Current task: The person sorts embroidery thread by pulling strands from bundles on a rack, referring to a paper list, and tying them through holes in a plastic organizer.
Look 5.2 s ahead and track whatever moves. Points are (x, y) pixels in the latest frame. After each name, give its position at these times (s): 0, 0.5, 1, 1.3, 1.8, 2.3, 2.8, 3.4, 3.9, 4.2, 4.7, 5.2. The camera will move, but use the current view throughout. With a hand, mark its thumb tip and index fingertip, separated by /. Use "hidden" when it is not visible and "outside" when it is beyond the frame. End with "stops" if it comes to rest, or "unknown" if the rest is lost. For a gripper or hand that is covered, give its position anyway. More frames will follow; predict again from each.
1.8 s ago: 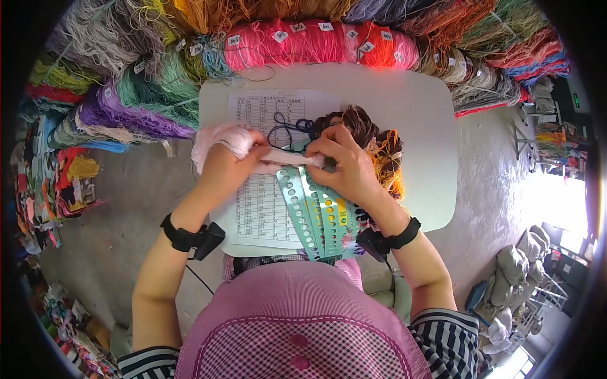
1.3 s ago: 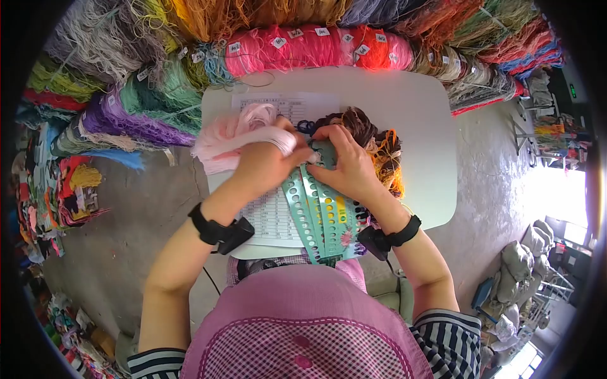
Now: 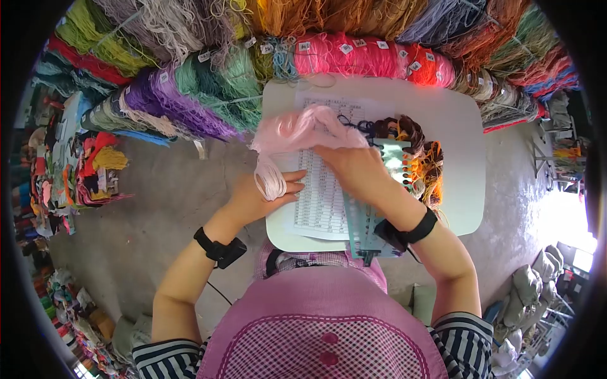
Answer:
printed paper list: (322, 180) (322, 180) (322, 180) (322, 180) (322, 180) (322, 180) (266, 221) (84, 264) (66, 219) (61, 190) (87, 157) (92, 123)
teal plastic thread organizer with threads: (379, 197) (391, 199) (385, 196) (385, 196) (385, 196) (386, 201) (342, 206) (127, 227) (93, 185) (77, 175) (92, 133) (87, 107)
small pale pink thread skein: (269, 178) (265, 183) (233, 248) (188, 268) (206, 245) (270, 224) (227, 239) (105, 288) (80, 251) (63, 217) (65, 149) (72, 126)
thick pink thread bundle: (308, 130) (310, 123) (304, 127) (304, 127) (304, 127) (304, 127) (270, 144) (151, 214) hidden hidden hidden hidden
left hand: (294, 199)/(300, 189) (290, 201)/(293, 192) (234, 257)/(242, 262) (187, 299)/(201, 266) (208, 260)/(209, 247) (272, 201)/(249, 191) (231, 217)/(229, 208) (90, 269)/(89, 260) (66, 227)/(66, 218) (60, 198)/(61, 191) (60, 144)/(62, 145) (65, 115)/(67, 114)
right hand: (332, 168)/(324, 150) (354, 175)/(348, 140) (239, 264)/(239, 262) (208, 248)/(204, 272) (218, 268)/(215, 230) (389, 216)/(420, 205) (351, 229)/(354, 200) (105, 246)/(102, 214) (79, 185)/(84, 194) (62, 181)/(67, 176) (80, 140)/(85, 131) (79, 110)/(87, 102)

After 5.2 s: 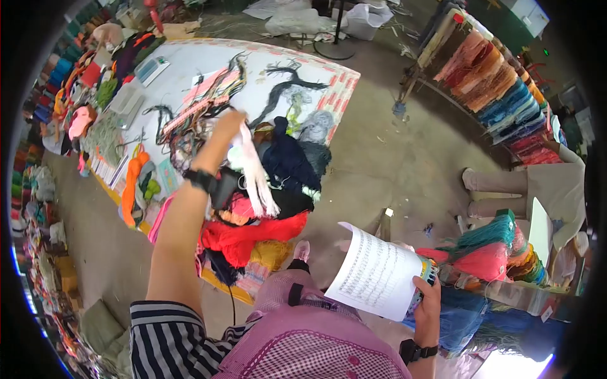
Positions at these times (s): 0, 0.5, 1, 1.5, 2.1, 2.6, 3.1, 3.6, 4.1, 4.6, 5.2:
printed paper list: (377, 275) (429, 179) (475, 112) (502, 130) (530, 153) (550, 168) (560, 198) (563, 225) (563, 239) (560, 253) (554, 257)
teal plastic thread organizer with threads: (424, 282) (457, 214) (481, 168) (518, 165) (551, 177) (587, 194) (576, 219) (571, 235) (574, 238) (568, 242) (568, 235)
thick pink thread bundle: hidden hidden hidden hidden (543, 176) (570, 192) (568, 221) (555, 236) (560, 239) (557, 251) (561, 252)
left hand: (239, 120)/(243, 121) (404, 128)/(413, 145) (458, 96)/(463, 94) (496, 111)/(500, 117) (526, 139)/(527, 144) (547, 157)/(547, 162) (558, 189)/(557, 193) (562, 215)/(561, 222) (562, 230)/(560, 237) (559, 247)/(557, 253) (554, 255)/(551, 261)
right hand: (414, 279)/(420, 264) (450, 206)/(453, 199) (482, 161)/(484, 164) (521, 168)/(520, 177) (556, 186)/(554, 196) unknown

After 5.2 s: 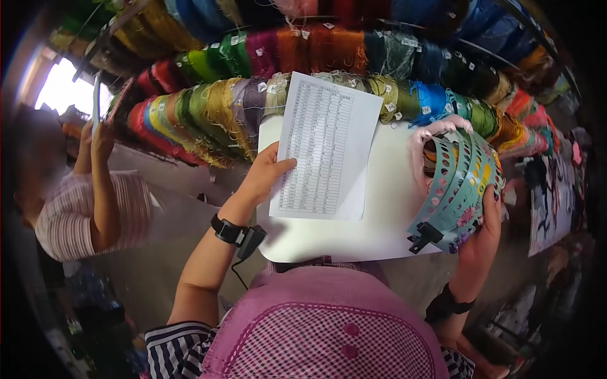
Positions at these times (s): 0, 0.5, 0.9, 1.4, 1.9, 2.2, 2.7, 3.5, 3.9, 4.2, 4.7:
printed paper list: (325, 149) (331, 143) (284, 132) stops
teal plastic thread organizer with threads: (458, 192) (365, 189) (352, 185) (347, 176) (320, 191) stops
thick pink thread bundle: (422, 142) (383, 130) (372, 130) (381, 141) stops
navy thread strand: hidden hidden hidden outside outside (246, 41) (226, 4) (218, 1) outside outside (217, 2)
left hand: (295, 163)/(300, 147) (302, 151)/(306, 139) (223, 11)/(230, 4) outside outside (263, 101)/(256, 98) outside outside outside outside (198, 6)/(210, 7)
right hand: (493, 187)/(482, 166) (375, 195)/(384, 181) (349, 193)/(369, 178) (367, 184)/(380, 176) (306, 133)/(312, 129) (252, 8)/(251, 12) outside/(233, 7) (222, 3)/(224, 9) (220, 2)/(223, 8) (222, 2)/(224, 7) outside/(228, 3)

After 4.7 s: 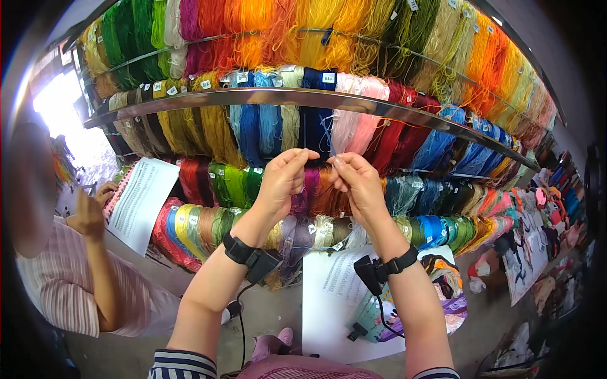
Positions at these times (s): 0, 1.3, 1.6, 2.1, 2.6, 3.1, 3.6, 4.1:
teal plastic thread organizer with threads: (372, 313) (386, 314) (388, 318) (392, 322) (394, 322) stops
navy thread strand: (324, 156) (320, 271) (318, 281) (318, 283) (359, 284) (364, 287) (364, 287) (355, 281)
navy thread strand: (334, 152) (446, 302) (446, 302) (446, 302) hidden hidden hidden hidden
left hand: (306, 152)/(314, 157) (388, 281)/(385, 282) (386, 293)/(387, 289) (387, 286)/(390, 286) (382, 285)/(383, 286) (387, 287)/(387, 289) (386, 287)/(387, 287) (377, 283)/(378, 283)
right hand: (338, 159)/(332, 161) (399, 278)/(399, 274) (395, 287)/(395, 287) (388, 295)/(396, 287) stops

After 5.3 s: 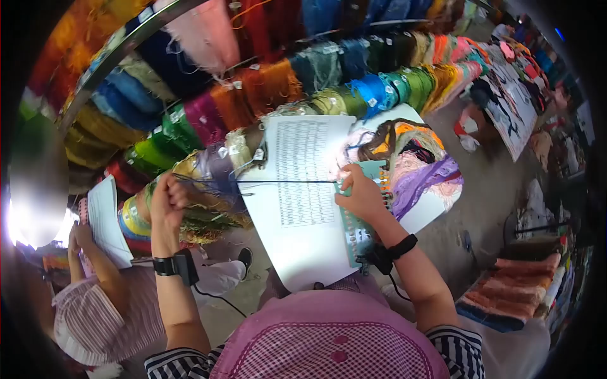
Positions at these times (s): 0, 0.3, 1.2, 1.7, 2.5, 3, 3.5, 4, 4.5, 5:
teal plastic thread organizer with threads: (362, 213) (351, 215) (351, 215) (351, 215) (351, 215) (367, 209) (358, 213) (359, 215) (359, 216) (357, 225)
navy thread strand: (261, 181) (249, 172) (267, 191) stops
navy thread strand: hidden hidden (333, 131) (423, 173) (463, 171) (409, 188) (364, 190) (363, 187) (362, 186) (256, 155)
left hand: (170, 172)/(174, 178) (159, 179)/(200, 164) (146, 114)/(148, 123) (127, 72)/(130, 75) (281, 177)/(286, 171) (352, 187)/(347, 193) (351, 186)/(352, 179) (341, 179)/(344, 180) (344, 186)/(358, 179) (168, 120)/(174, 122)
right hand: (339, 197)/(346, 172) (276, 179)/(275, 169) (494, 148)/(494, 146) (464, 158)/(461, 162) (503, 157)/(501, 156) (389, 175)/(388, 168) (358, 180)/(362, 177) (352, 189)/(360, 179) (349, 194)/(365, 167) (348, 198)/(356, 175)

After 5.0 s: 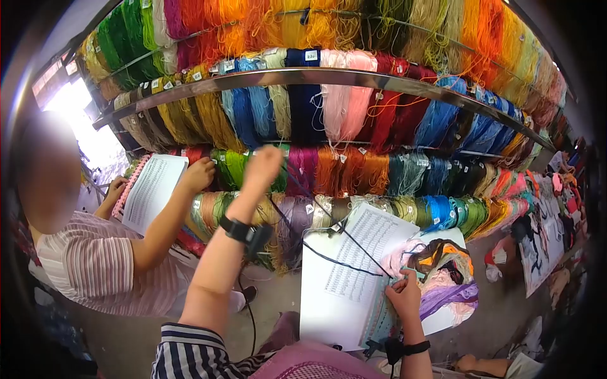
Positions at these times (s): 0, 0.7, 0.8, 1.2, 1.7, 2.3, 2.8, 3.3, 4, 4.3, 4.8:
teal plastic thread organizer with threads: (387, 313) (385, 313) (386, 313) (394, 307) (394, 307) (394, 309) (390, 312) (391, 314) (392, 312) (392, 312) (456, 275)
thick pink thread bundle: (396, 258) (396, 258) (396, 258) (396, 258) (396, 258) (396, 258) (396, 258) (396, 258) (396, 258) (396, 258) (426, 252)
navy thread strand: (322, 256) (322, 256) (322, 256) (322, 256) (322, 256) (322, 256) (322, 256) (322, 256) (322, 256) (322, 256) (372, 242)
navy thread strand: (337, 226) (344, 245) (344, 245) (344, 245) (344, 245) (344, 245) (344, 245) (344, 245) (344, 245) (344, 245) (381, 235)
navy thread strand: hidden (292, 109) (291, 111) (336, 172) (494, 313) (414, 282) (409, 289) (410, 292) (327, 243) (340, 251) (382, 240)
left hand: (280, 155)/(281, 159) (291, 103)/(287, 106) (290, 106)/(287, 110) (352, 222)/(348, 220) (332, 223)/(335, 220) (402, 282)/(402, 285) (407, 281)/(408, 283) (403, 280)/(409, 284) (278, 189)/(277, 190) (336, 288)/(344, 278) (344, 302)/(347, 280)
right hand: (388, 289)/(402, 274) (385, 289)/(401, 273) (385, 289)/(401, 273) (394, 238)/(392, 227) (531, 297)/(532, 296) (417, 284)/(417, 282) (404, 290)/(409, 285) (400, 292)/(409, 285) (402, 296)/(416, 287) (402, 316)/(416, 317) (471, 278)/(476, 260)

